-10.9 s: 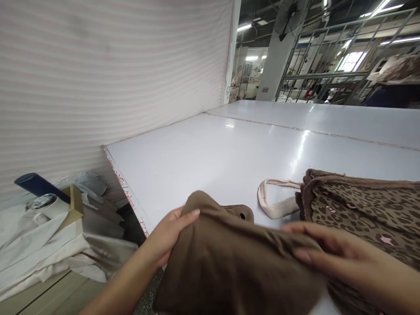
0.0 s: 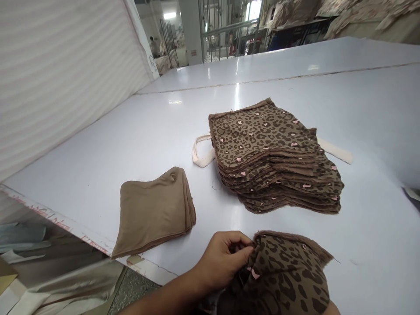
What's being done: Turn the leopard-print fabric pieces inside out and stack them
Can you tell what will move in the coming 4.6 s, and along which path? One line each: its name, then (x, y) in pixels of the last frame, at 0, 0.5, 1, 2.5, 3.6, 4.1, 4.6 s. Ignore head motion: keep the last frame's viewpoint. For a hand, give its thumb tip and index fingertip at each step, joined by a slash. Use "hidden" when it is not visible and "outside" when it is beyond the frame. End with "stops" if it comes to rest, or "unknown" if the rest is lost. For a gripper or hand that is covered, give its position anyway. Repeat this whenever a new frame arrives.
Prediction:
leopard-print fabric piece: (285, 276) (286, 260) (277, 256) (269, 260) (266, 260) (270, 269) (275, 264)
left hand: (262, 250)/(257, 258) (275, 269)/(259, 255) (272, 255)/(254, 248) (274, 258)/(287, 250) (275, 247)/(279, 246) (268, 244)/(267, 260) (283, 250)/(279, 262)

